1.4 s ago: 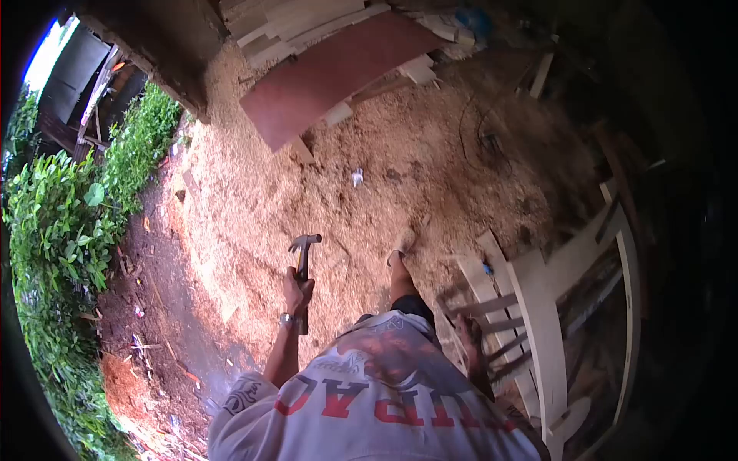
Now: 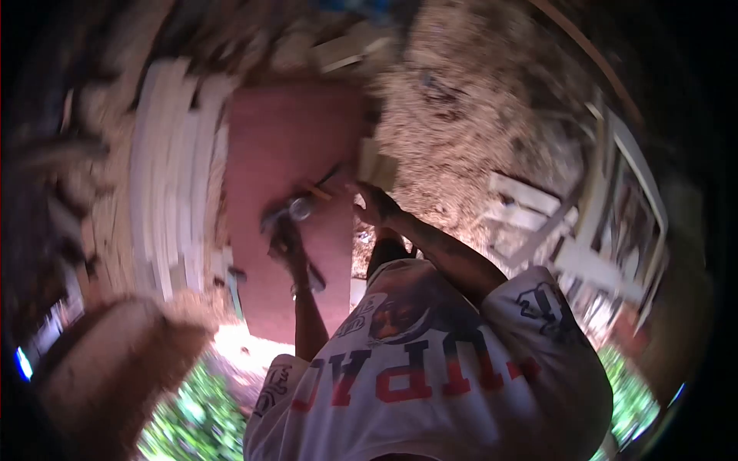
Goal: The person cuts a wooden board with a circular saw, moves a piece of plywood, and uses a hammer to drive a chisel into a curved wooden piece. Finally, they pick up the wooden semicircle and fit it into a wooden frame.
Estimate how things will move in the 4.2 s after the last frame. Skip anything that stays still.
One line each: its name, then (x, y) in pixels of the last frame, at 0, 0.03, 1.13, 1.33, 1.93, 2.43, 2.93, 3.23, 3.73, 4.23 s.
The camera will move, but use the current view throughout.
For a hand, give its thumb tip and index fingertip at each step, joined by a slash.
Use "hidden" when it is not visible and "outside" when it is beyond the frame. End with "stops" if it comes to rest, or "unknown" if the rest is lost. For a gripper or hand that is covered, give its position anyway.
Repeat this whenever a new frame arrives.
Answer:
claw hammer: (291, 244) (293, 244) (296, 248) (296, 248) (296, 248) (291, 245) (538, 317) (541, 376) (533, 396) (586, 369)
left hand: (298, 231)/(280, 226) (294, 232)/(277, 228) (514, 271)/(507, 267) (521, 303)/(518, 295) (335, 304)/(322, 303) (313, 254)/(311, 255) (518, 339)/(517, 333) (559, 368)/(553, 370) (582, 333)/(582, 331) (602, 320)/(603, 317)
right hand: (354, 204)/(348, 184) (369, 205)/(366, 187) (489, 374)/(486, 369) (489, 373)/(484, 370) (517, 349)/(514, 346) (488, 350)/(485, 348) (528, 352)/(541, 344) (540, 375)/(543, 373) (536, 405)/(534, 403) (589, 369)/(586, 371)

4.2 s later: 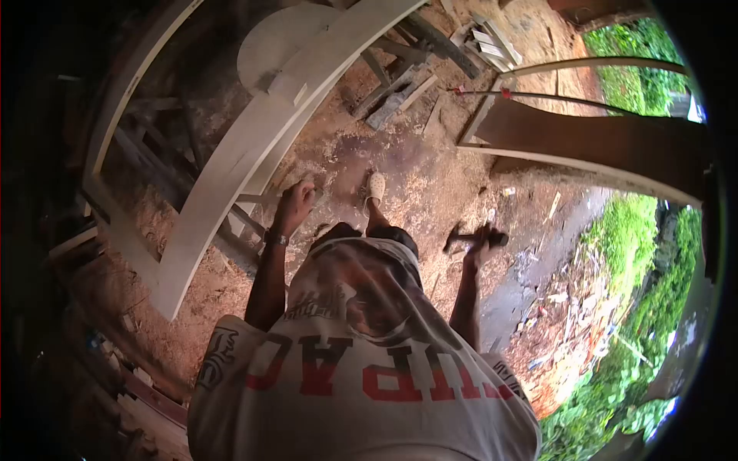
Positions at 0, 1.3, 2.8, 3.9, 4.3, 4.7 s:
claw hammer: (473, 239) (264, 35) (226, 39) (287, 64) (294, 65) (282, 58)
thick wooden block: (287, 89) (281, 89) (243, 126) (245, 132) stops
left hand: (313, 192)/(312, 186) (288, 78)/(257, 86) (248, 108)/(213, 122) (289, 74)/(276, 68) (299, 80)/(277, 75) (287, 76)/(271, 72)
right hand: (486, 226)/(489, 234) (248, 18)/(257, 20) (237, 38)/(246, 39) outside (212, 27)/(219, 53) (239, 16)/(241, 50)

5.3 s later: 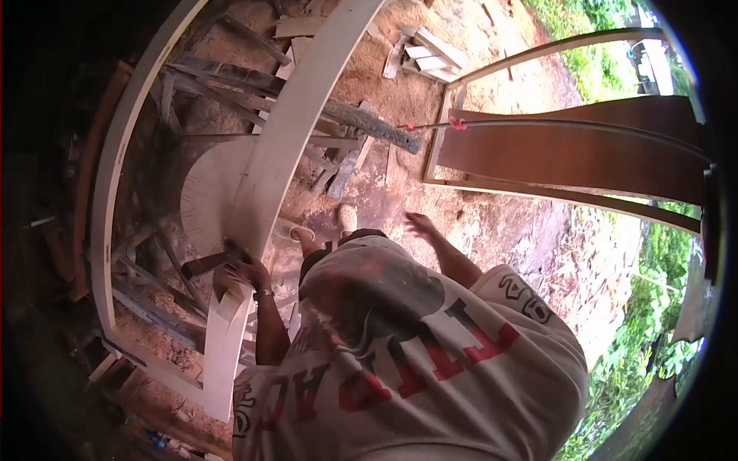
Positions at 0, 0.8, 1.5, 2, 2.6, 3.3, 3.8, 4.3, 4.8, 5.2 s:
claw hammer: (212, 263) (223, 253) stops
small flat wood piece: hidden hidden hidden hidden hidden hidden (251, 377) (260, 409) (367, 377) (414, 370)
left hand: (245, 252)/(227, 255) (343, 349)/(340, 346) (431, 400)/(432, 396) (384, 415)/(385, 410) (381, 415)/(382, 410) (368, 427)/(368, 424) (356, 418)/(360, 414) (327, 435)/(331, 431) (324, 440)/(325, 436) (323, 401)/(323, 399)
right hand: (401, 214)/(399, 215) (362, 239)/(360, 237) (342, 399)/(345, 397) (322, 401)/(313, 400) (318, 399)/(312, 395) (313, 397)/(309, 395) (258, 377)/(257, 373) (258, 409)/(255, 406) (367, 382)/(364, 376) (419, 374)/(420, 371)

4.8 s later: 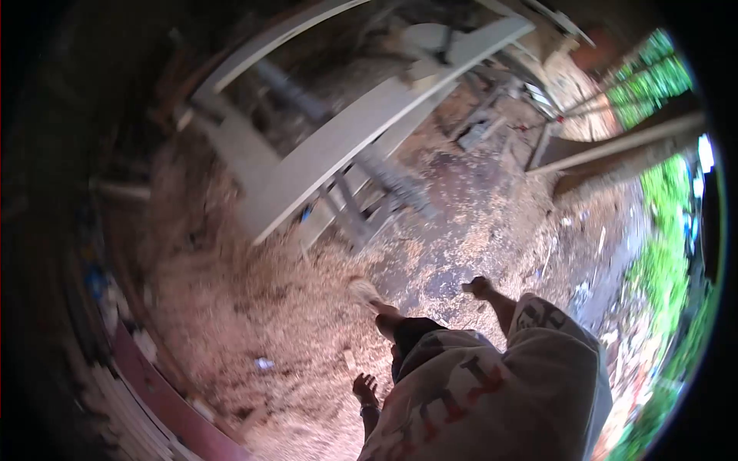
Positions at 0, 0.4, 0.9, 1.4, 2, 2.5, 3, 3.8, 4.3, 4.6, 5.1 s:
claw hammer: (445, 44) (445, 44) (445, 44) (442, 36) (435, 34) (437, 35) (441, 25) (442, 31) (444, 31) (446, 28) (454, 34)
small flat wood piece: (467, 287) (541, 251) (514, 137) (456, 63) (444, 54) (439, 57) stops
left hand: (361, 375)/(363, 372) (425, 265)/(422, 270) (443, 162)/(440, 172) (454, 20)/(447, 21) (448, 16)/(446, 20) (446, 17)/(445, 23) (406, 31)/(401, 41) (410, 44)/(410, 59) (409, 60)/(404, 63) (406, 60)/(407, 66) (409, 65)/(407, 72)
right hand: (467, 291)/(464, 284) (549, 251)/(549, 251) (521, 133)/(519, 132) (463, 59)/(460, 55) (454, 49)/(447, 43) (453, 25)/(448, 26) outside outside outside outside (466, 9)/(465, 16)

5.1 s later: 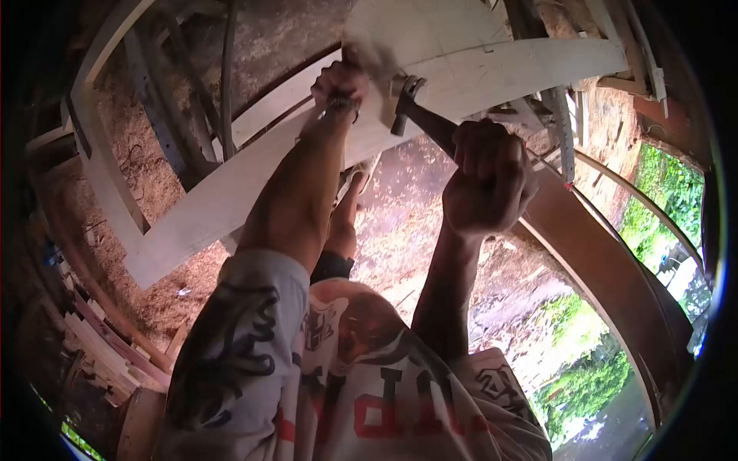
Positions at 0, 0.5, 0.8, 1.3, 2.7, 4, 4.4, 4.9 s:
claw hammer: (436, 127) (441, 124) (445, 59) (450, 69) (479, 160) (609, 210) (603, 217) (622, 81)
thick wooden block: (316, 142) (316, 142) (316, 142) (316, 142) (379, 135) (409, 108) (405, 114) (405, 114)
small flat wood piece: (399, 86) (399, 86) (399, 86) (399, 86) (394, 102) (404, 80) (469, 66) (470, 60)
left hand: (352, 66)/(343, 77) (354, 57)/(346, 80) (350, 50)/(343, 76) (348, 84)/(327, 64) (394, 129)/(390, 94) (421, 79)/(427, 65) (492, 73)/(501, 57) (476, 38)/(473, 25)
right hand: (519, 133)/(487, 157) (531, 148)/(496, 157) outside outside (555, 123)/(518, 163) (642, 226)/(622, 238) (623, 217)/(612, 233) (630, 37)/(626, 56)

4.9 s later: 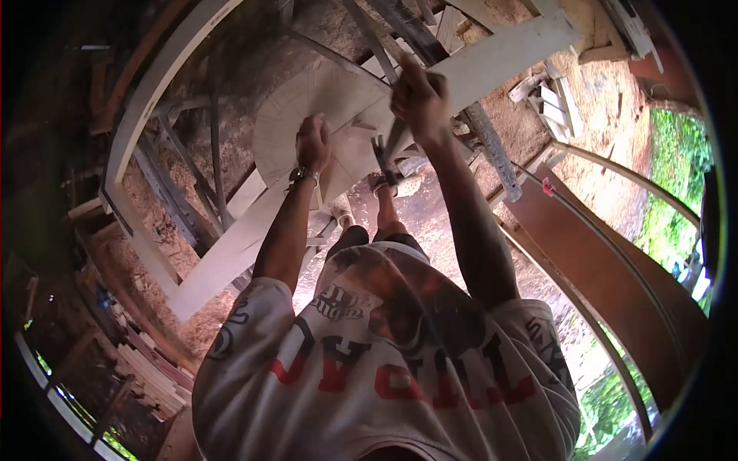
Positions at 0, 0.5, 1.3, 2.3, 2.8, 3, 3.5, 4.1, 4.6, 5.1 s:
claw hammer: (397, 134) (355, 88) (339, 100) (331, 136) (346, 143) (341, 160) (343, 176) (354, 106) (350, 90) (328, 96)
thick wooden block: (317, 194) (317, 194) (317, 194) (317, 194) (317, 194) (317, 194) (317, 194) (317, 194) (362, 163) (370, 154)
left hand: (329, 126)/(324, 115) (328, 122)/(321, 115) (328, 126)/(321, 113) (329, 128)/(320, 115) (335, 126)/(321, 115) (336, 126)/(322, 112) (338, 123)/(319, 109) (310, 180)/(283, 158) (366, 176)/(335, 153) (369, 163)/(346, 141)
right hand: (409, 58)/(407, 92) (339, 5)/(329, 15) (328, 26)/(329, 41) (322, 71)/(327, 90) (356, 79)/(342, 85) (346, 117)/(346, 140) (361, 172)/(366, 187) (345, 5)/(348, 39) outside/(326, 20) (300, 11)/(299, 22)

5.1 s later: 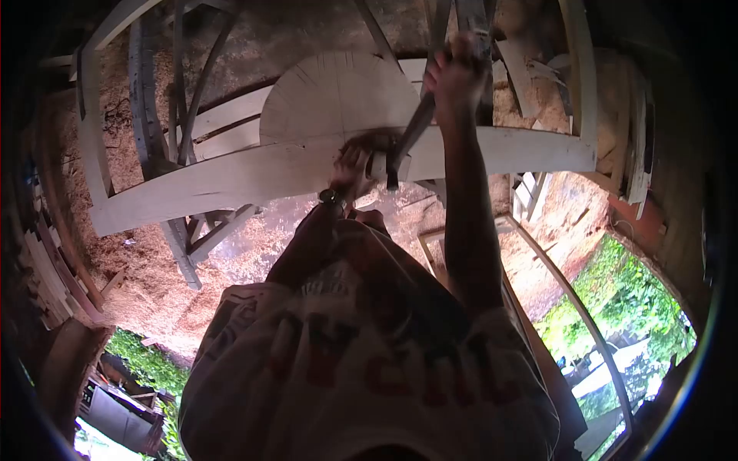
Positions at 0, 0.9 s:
claw hammer: (417, 124) (436, 298)
left hand: (377, 177)/(368, 146) (386, 195)/(404, 189)
right hand: (462, 30)/(448, 37) (478, 343)/(450, 319)

